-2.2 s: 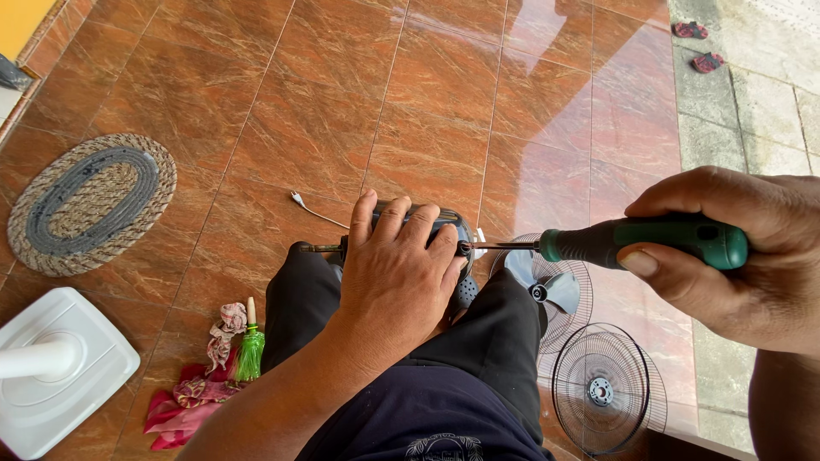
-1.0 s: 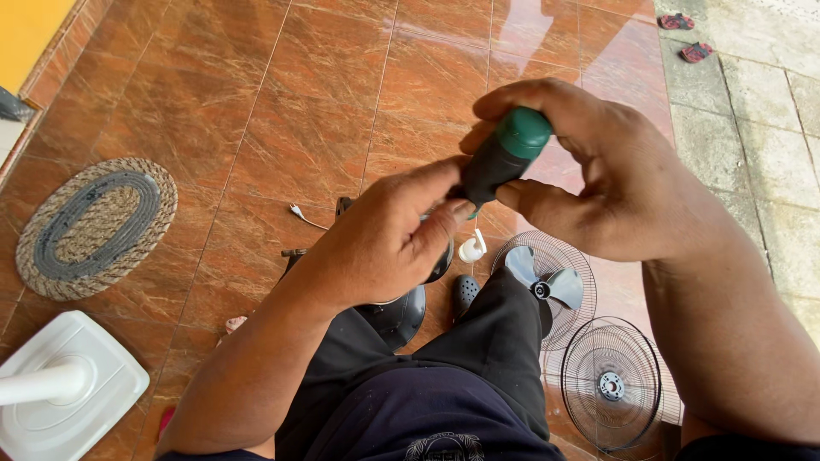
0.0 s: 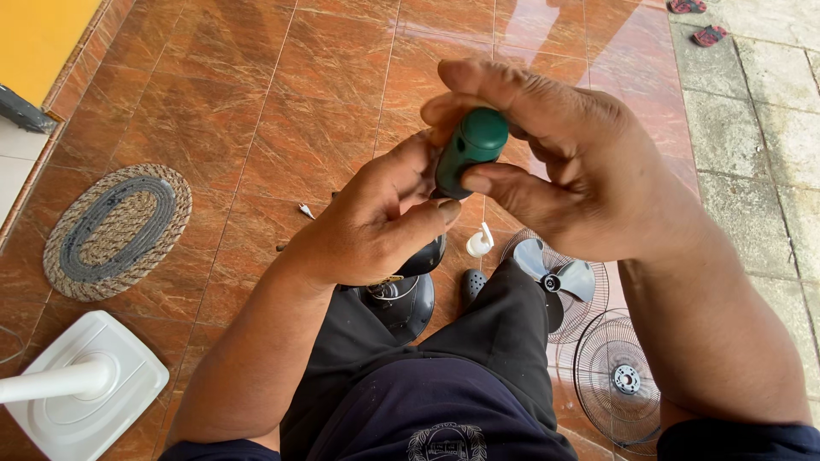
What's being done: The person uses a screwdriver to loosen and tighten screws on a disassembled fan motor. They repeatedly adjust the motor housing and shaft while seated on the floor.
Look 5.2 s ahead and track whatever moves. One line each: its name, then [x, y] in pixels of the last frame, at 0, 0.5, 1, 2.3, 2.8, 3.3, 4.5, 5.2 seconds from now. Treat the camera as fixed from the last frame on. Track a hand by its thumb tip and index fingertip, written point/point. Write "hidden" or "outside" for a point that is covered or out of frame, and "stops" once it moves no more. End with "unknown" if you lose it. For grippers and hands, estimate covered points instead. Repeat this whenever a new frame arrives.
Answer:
green and black screwdriver: [464, 156] [462, 141] [454, 144] [460, 137] [462, 130] [458, 141] [424, 121] [331, 126]
left hand: [464, 210]/[467, 183] [478, 200]/[479, 158] [466, 202]/[469, 147] [475, 190]/[436, 155] [468, 185]/[456, 148] [469, 193]/[455, 153] [477, 151]/[405, 129] [354, 111]/[334, 106]
right hand: [473, 173]/[463, 69] [452, 196]/[463, 123] [445, 189]/[455, 122] [436, 168]/[453, 91] [427, 155]/[469, 85] [456, 159]/[450, 79] [485, 177]/[467, 157] [467, 231]/[448, 223]

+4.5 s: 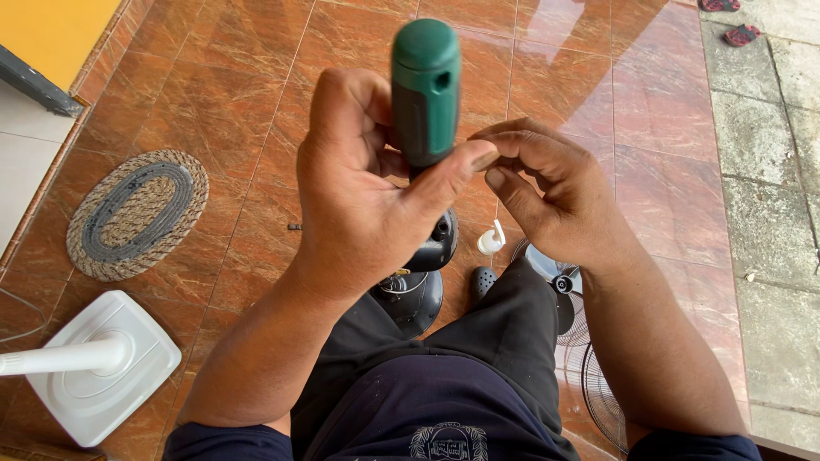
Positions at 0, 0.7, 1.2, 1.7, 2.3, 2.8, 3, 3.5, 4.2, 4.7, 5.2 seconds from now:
green and black screwdriver: [424, 115] [333, 120] [331, 129] [376, 196] [384, 239] [377, 246] [373, 250] [372, 253] [383, 244] [393, 239] [392, 238]
black fan motor on its stand: [415, 241] [415, 241] [415, 241] [409, 220] [409, 213] [419, 202] [418, 202] [407, 200] [372, 215] [368, 221] [359, 225]
left hand: [477, 146]/[404, 123] [355, 105]/[337, 100] [345, 111]/[337, 102] [411, 212]/[383, 183] [410, 260]/[382, 207] [409, 264]/[382, 208] [409, 268]/[382, 208] [402, 265]/[377, 208] [401, 266]/[370, 216] stops
right hand: [491, 174]/[472, 153] [472, 229]/[453, 220] [438, 256]/[436, 249] [439, 234]/[457, 208] [446, 252]/[457, 231] [444, 258]/[455, 232] [442, 260]/[454, 233] [436, 255]/[449, 223] [462, 223]/[451, 203] [472, 235]/[436, 225] [448, 236]/[423, 217]

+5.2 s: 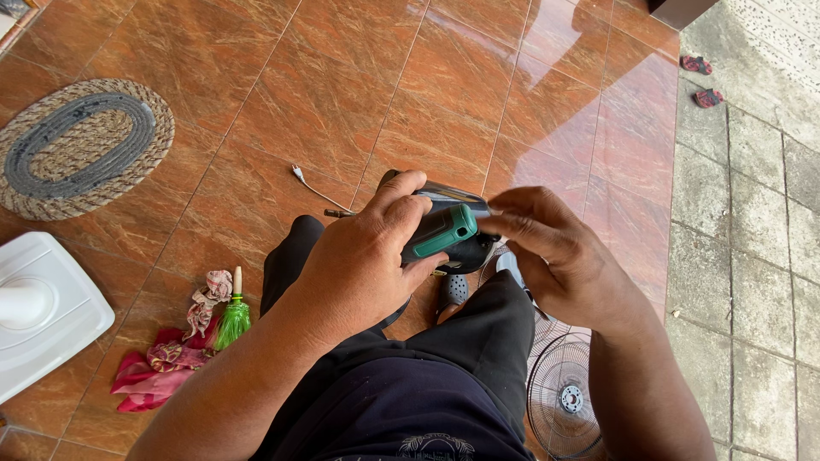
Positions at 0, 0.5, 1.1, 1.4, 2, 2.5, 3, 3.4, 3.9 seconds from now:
green and black screwdriver: [436, 234] [433, 234] [434, 233] [432, 234] [429, 234] [419, 231] [410, 240] [404, 236] [405, 229]
black fan motor on its stand: [436, 222] [434, 223] [433, 224] [431, 221] [436, 222] [438, 214] [442, 206] [436, 200] [436, 200]
left hand: [441, 263]/[420, 213] [439, 263]/[418, 212] [439, 262]/[418, 212] [440, 263]/[420, 209] [438, 260]/[419, 205] [433, 259]/[416, 198] [429, 257]/[420, 192] [433, 253]/[417, 183] [433, 246]/[418, 178]
right hand: [503, 247]/[489, 225] [481, 243]/[487, 217] [505, 237]/[480, 229] [487, 249]/[482, 230] [504, 249]/[486, 224] [480, 245]/[487, 225] [496, 245]/[487, 211] [484, 236]/[489, 211] [500, 221]/[496, 199]

